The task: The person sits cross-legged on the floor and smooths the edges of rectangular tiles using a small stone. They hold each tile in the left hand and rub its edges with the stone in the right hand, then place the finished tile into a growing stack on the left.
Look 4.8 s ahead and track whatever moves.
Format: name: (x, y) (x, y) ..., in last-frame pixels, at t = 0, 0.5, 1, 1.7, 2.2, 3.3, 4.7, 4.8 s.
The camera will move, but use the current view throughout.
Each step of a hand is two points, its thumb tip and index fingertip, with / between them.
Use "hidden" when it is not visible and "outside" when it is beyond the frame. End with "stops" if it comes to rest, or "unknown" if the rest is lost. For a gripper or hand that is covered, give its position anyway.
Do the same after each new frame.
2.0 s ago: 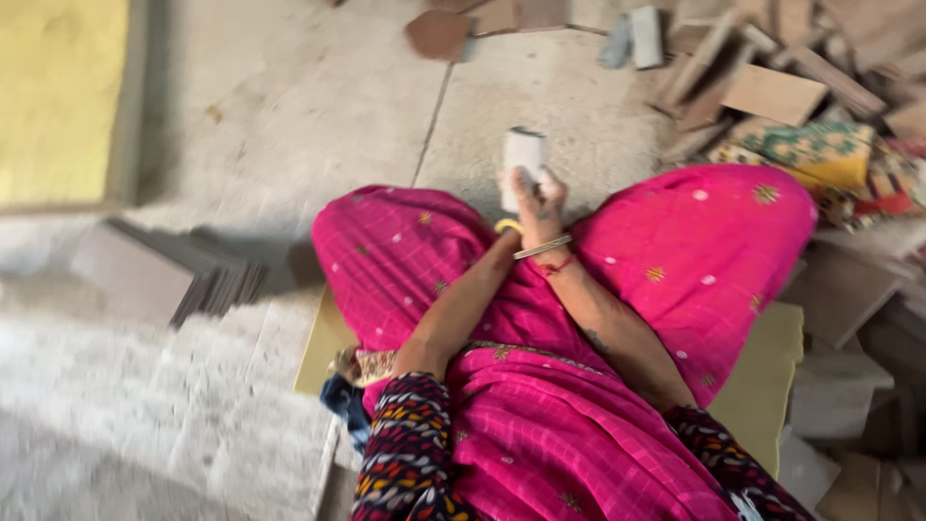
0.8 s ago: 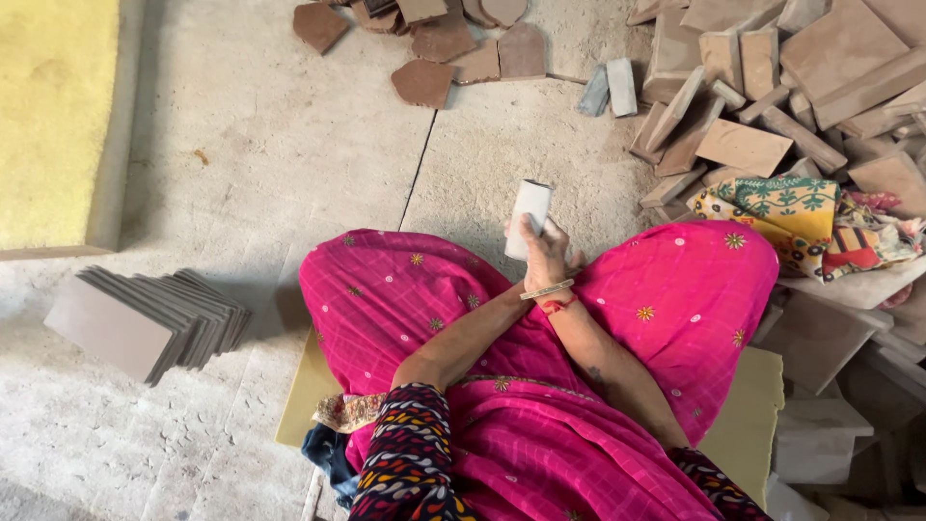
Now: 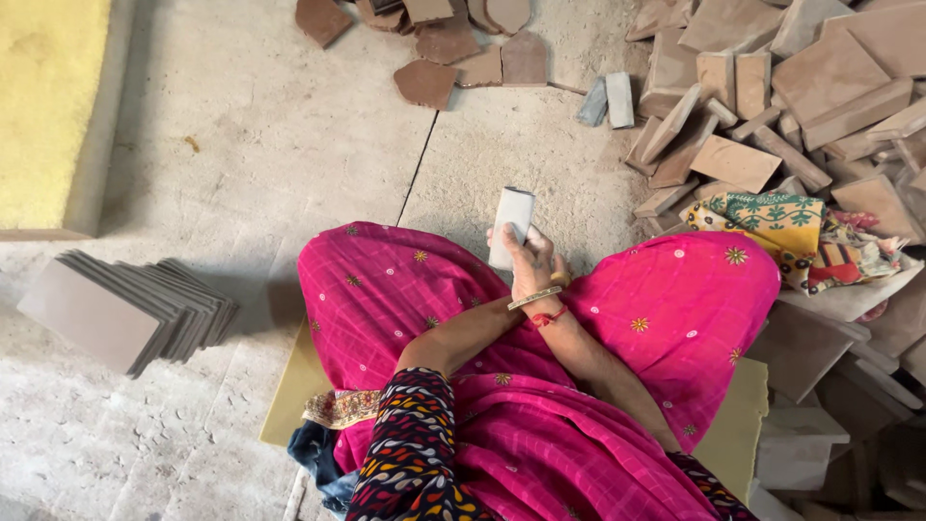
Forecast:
small white rectangular smoothing stone: (511, 227) (526, 229) (553, 227) (546, 228) (523, 233) (575, 222) (557, 224) (555, 223)
left hand: (505, 231)/(503, 220) (530, 243)/(522, 228) (539, 295)/(544, 294) (503, 242)/(501, 233) (492, 244)/(495, 234) (569, 273)/(576, 266) (583, 266)/(586, 249) (582, 266)/(585, 249)
right hand: (507, 227)/(500, 225) (522, 224)/(518, 220) (550, 220)/(544, 217) (543, 220)/(538, 219) (514, 226)/(511, 227) (573, 222)/(566, 222) (552, 219)/(548, 220) (552, 220)/(548, 220)

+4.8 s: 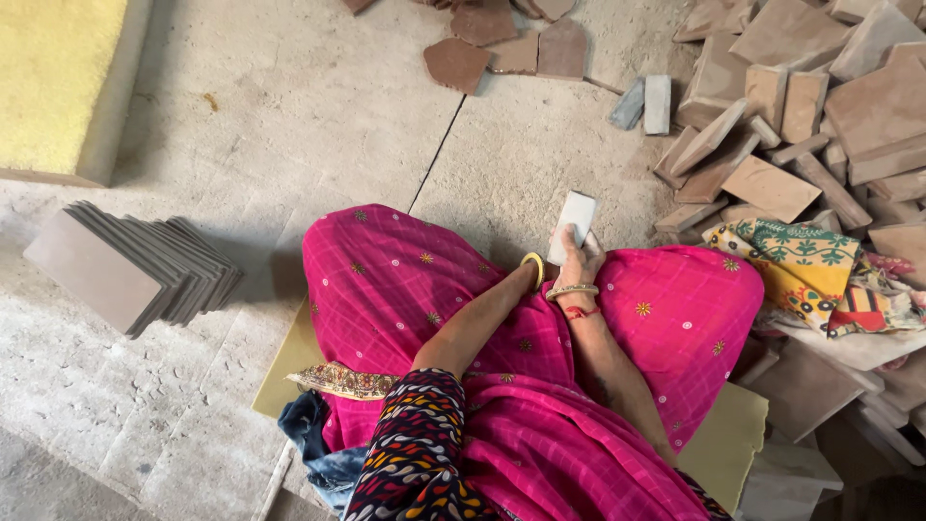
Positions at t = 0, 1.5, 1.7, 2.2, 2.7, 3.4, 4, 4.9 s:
small white rectangular smoothing stone: (572, 227) (559, 228) (556, 228) (549, 234) (555, 236) (537, 234) (554, 196) (549, 207)
left hand: (593, 273)/(598, 256) (577, 290)/(585, 288) (571, 249)/(580, 245) (567, 227)/(580, 221) (585, 255)/(585, 239) (496, 249)/(494, 243) (493, 213)/(493, 207) outside
right hand: (569, 224)/(565, 223) (555, 225)/(552, 225) (553, 227)/(548, 227) (546, 234)/(542, 230) (550, 231)/(547, 226) (536, 226)/(531, 225) (549, 180)/(545, 187) (541, 201)/(546, 210)

